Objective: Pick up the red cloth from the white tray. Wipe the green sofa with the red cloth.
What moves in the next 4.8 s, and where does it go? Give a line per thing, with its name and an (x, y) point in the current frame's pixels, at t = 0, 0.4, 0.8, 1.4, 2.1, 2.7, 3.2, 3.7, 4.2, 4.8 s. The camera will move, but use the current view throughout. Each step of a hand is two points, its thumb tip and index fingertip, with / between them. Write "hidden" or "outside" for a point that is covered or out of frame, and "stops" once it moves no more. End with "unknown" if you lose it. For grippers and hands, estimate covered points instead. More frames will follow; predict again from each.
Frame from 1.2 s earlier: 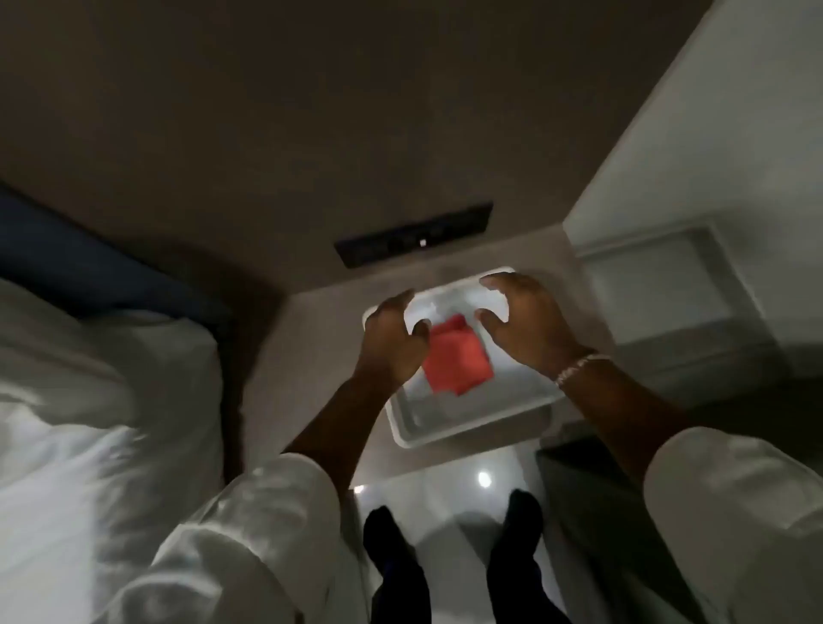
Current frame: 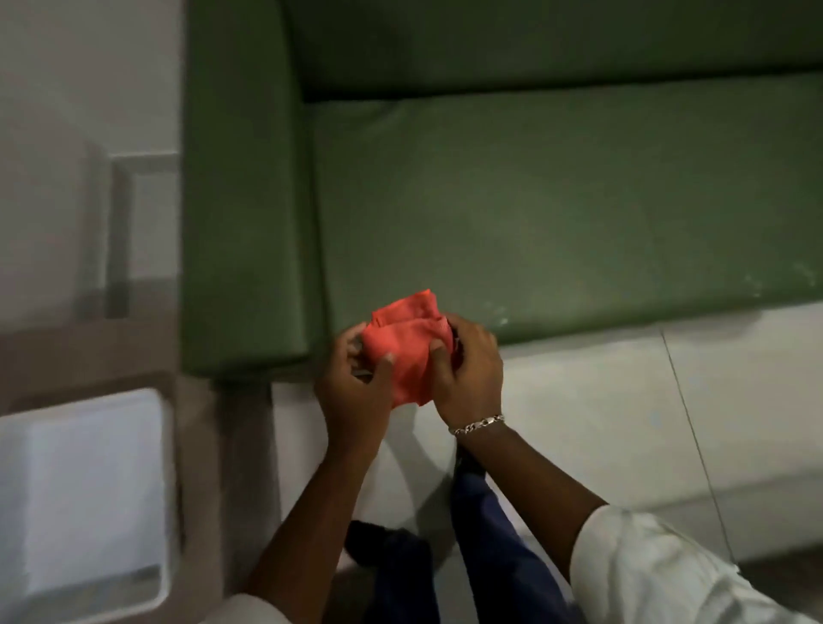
red cloth: (408, 345) (466, 318) (508, 303) (616, 285) (690, 282) (771, 271) outside (814, 145) outside outside
left hand: (391, 357)/(370, 328) (420, 305)/(423, 290) (416, 307)/(409, 267) (420, 306)/(411, 266) (596, 298)/(591, 267) (691, 266)/(688, 226) (706, 253)/(698, 213) (689, 170)/(683, 132) outside outside
right hand: (436, 336)/(437, 320) (483, 316)/(490, 302) (482, 309)/(491, 292) (597, 278)/(607, 272) (660, 278)/(664, 266) (733, 282)/(740, 266) outside (774, 144)/(785, 136) outside outside

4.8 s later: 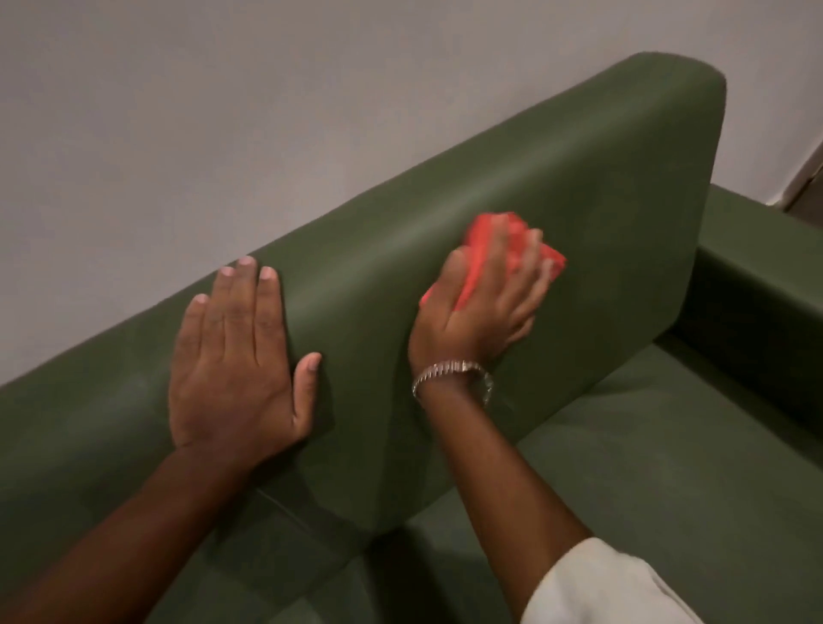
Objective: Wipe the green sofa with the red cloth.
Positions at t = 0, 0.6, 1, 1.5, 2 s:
red cloth: (494, 261) (191, 493) outside outside hidden
left hand: (305, 347)/(255, 272) outside outside outside unknown
right hand: (460, 249)/(496, 221) (156, 502)/(179, 441) outside outside unknown

